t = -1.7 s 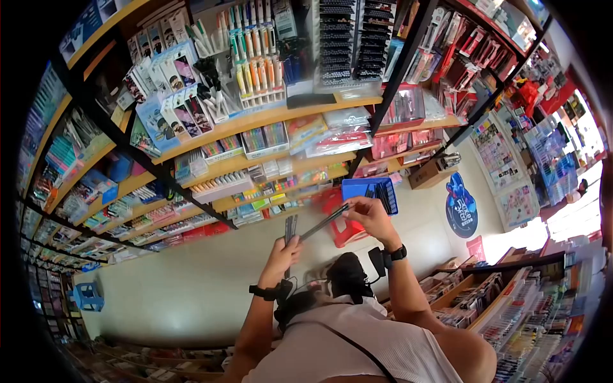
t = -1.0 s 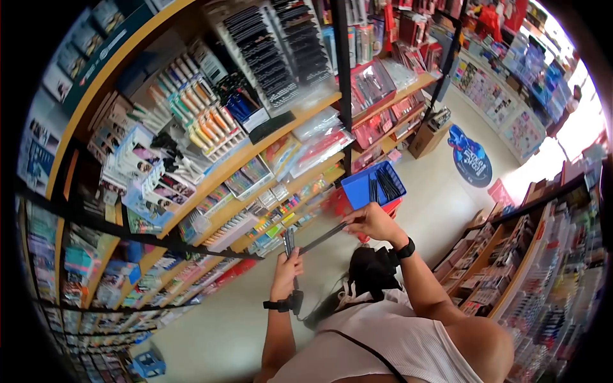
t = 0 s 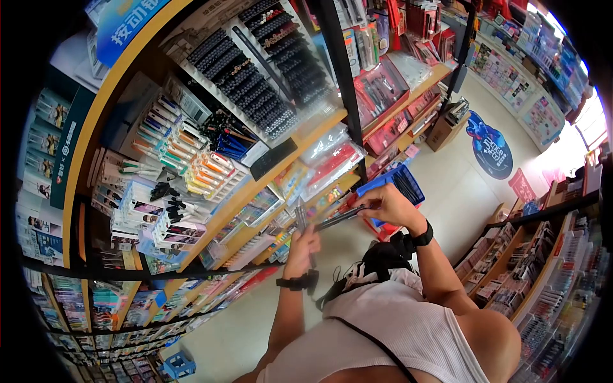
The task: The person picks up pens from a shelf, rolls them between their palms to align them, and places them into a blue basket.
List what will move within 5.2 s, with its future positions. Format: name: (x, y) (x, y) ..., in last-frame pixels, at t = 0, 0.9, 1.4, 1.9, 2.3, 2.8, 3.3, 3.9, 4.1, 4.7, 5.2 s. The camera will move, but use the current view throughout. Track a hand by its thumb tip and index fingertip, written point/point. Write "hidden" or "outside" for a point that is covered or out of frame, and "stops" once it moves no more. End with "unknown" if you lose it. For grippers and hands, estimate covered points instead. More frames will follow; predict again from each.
small bunch of black pencils: (341, 217) (370, 175) (349, 101) (332, 88) (320, 84) (307, 78) (305, 79) (300, 86) hidden hidden hidden
bunch of black pencils: (305, 230) (333, 177) (319, 177) (311, 181) (305, 181) (297, 183) (294, 186) (291, 189) (295, 190) (310, 177) (321, 179)
left hand: (311, 222)/(310, 232) (339, 172)/(350, 178) (325, 173)/(334, 180) (318, 180)/(326, 185) (312, 179)/(321, 185) (302, 182)/(312, 187) (299, 186)/(308, 190) (295, 189)/(304, 193) (299, 188)/(308, 193) (316, 175)/(327, 181) (329, 177)/(326, 185)
right hand: (363, 213)/(357, 204) (393, 176)/(392, 170) (377, 117)/(378, 109) (353, 101)/(355, 94) (337, 95)/(338, 89) (308, 79)/(311, 74) (307, 86)/(317, 83) (294, 83)/(303, 84) (303, 97)/(313, 99) (324, 162)/(320, 154) (329, 168)/(328, 162)

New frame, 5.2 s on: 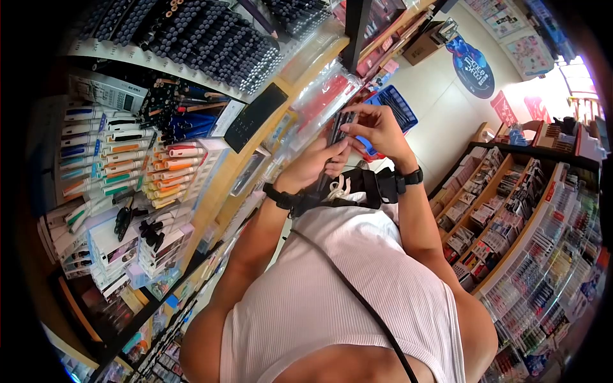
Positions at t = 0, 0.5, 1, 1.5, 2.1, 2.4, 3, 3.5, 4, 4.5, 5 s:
bunch of black pencils: (335, 142) (328, 153) (332, 158) (339, 164) (328, 150) (330, 160) (335, 153) (325, 151) (313, 157) (302, 156) (300, 155)
small bunch of black pencils: hidden (344, 135) (343, 148) (348, 149) (370, 123) (376, 139) (388, 141) (391, 50) (358, 24) (334, 18) (310, 13)
left hand: (347, 138)/(344, 148) (341, 142)/(344, 150) (346, 147)/(350, 156) (356, 157)/(375, 160) (339, 145)/(346, 158) (338, 152)/(331, 167) (341, 146)/(345, 160) (328, 146)/(339, 156) (316, 151)/(329, 159) (307, 153)/(320, 162) (304, 156)/(319, 165)
right hand: (345, 126)/(340, 116) (350, 124)/(343, 112) (345, 135)/(340, 122) (354, 134)/(348, 124) (394, 104)/(391, 96) (403, 130)/(398, 118) (415, 139)/(411, 131) (424, 72)/(423, 60) (375, 34)/(376, 26) (358, 32)/(361, 26) (305, 11)/(311, 6)

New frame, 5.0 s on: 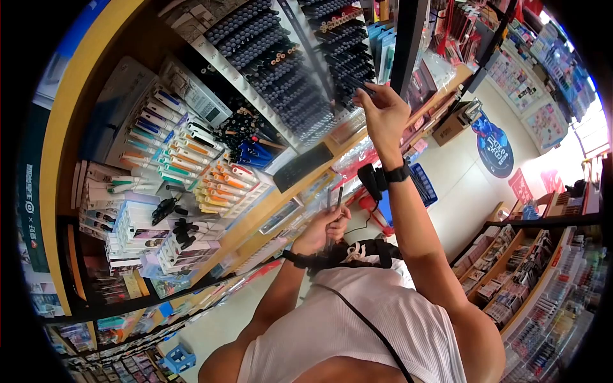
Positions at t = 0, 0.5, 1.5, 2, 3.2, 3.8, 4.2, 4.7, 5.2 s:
bunch of black pencils: (334, 205) (327, 206) (327, 208) (337, 208) (350, 210) (346, 208) (345, 212) (346, 215) (349, 217)
left hand: (338, 206)/(348, 216) (333, 209)/(340, 219) (331, 208)/(342, 218) (346, 208)/(351, 215) (355, 201)/(364, 208) (347, 199)/(365, 203) (345, 198)/(363, 202) (345, 202)/(360, 202) (352, 208)/(362, 218)
right hand: (360, 89)/(364, 85) (346, 102)/(369, 80) (337, 120)/(366, 82) (349, 198)/(342, 195) (361, 197)/(355, 181) (361, 198)/(355, 185) (361, 199)/(355, 186) (359, 198)/(355, 185) (362, 199)/(358, 193)

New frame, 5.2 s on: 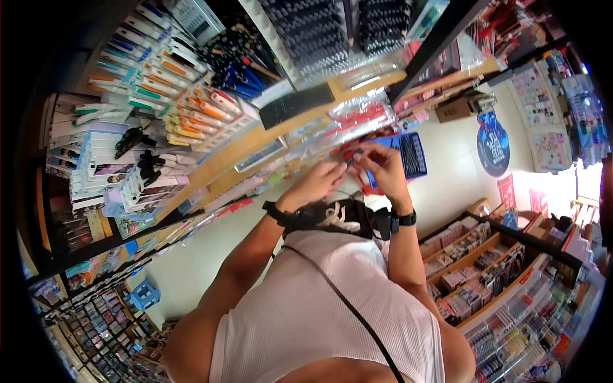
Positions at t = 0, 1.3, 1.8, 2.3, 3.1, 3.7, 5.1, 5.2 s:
bunch of black pencils: (338, 172) (343, 171) (342, 171) (344, 168) (347, 163) (406, 114) hidden hidden
single black pencil: (349, 163) (443, 79) (436, 62) (414, 38) hidden hidden hidden hidden
right hand: (357, 156)/(354, 148) (451, 103)/(457, 99) (438, 82)/(447, 77) (415, 44)/(419, 39) (399, 78)/(398, 66) (429, 106)/(422, 101) (403, 36)/(415, 21) (397, 38)/(407, 23)

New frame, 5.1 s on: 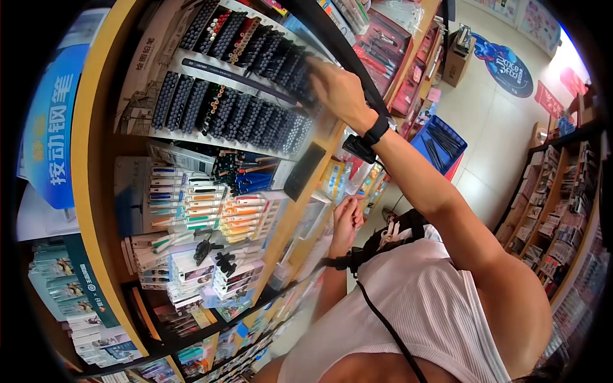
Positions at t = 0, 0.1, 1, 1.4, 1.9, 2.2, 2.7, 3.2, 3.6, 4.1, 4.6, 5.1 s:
handful of dark pencils: hidden hidden (433, 151) (433, 151) (429, 148) (429, 151) (430, 153) (416, 193) (446, 214) (438, 234) (432, 282) (443, 310)
left hand: (354, 197)/(363, 196) (355, 197)/(364, 196) (396, 212)/(402, 215) (418, 220)/(423, 223) (418, 240)/(423, 242) (417, 240)/(422, 241) (414, 233)/(420, 234) (417, 185)/(426, 180) (453, 206)/(456, 210) (446, 232)/(451, 237) (443, 280)/(447, 273) (451, 310)/(455, 297)
right hand: (313, 75)/(308, 57) (313, 79)/(307, 63) (441, 200)/(442, 198) (442, 176)/(445, 174) (432, 160)/(439, 151) (433, 160)/(436, 157) (429, 161)/(432, 164) (418, 206)/(419, 216) (447, 245)/(444, 239) (432, 219)/(427, 218) (426, 273)/(415, 267) (437, 307)/(430, 307)

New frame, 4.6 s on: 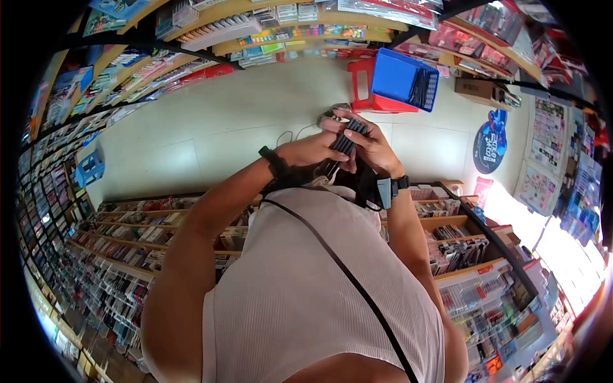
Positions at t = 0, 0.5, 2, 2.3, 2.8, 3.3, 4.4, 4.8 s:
handful of dark pencils: (343, 145) (319, 188) (271, 191) (214, 296) (199, 338) (229, 359) (247, 357) (190, 202)
left hand: (349, 157)/(356, 154) (322, 198)/(335, 188) (239, 197)/(221, 118) (211, 301)/(176, 226) (182, 343)/(107, 290) (221, 362)/(181, 357) (252, 371)/(206, 361) (185, 238)/(172, 183)
right hand: (347, 129)/(336, 113) (320, 178)/(308, 172) (259, 176)/(262, 116) (238, 367)/(180, 247) unknown

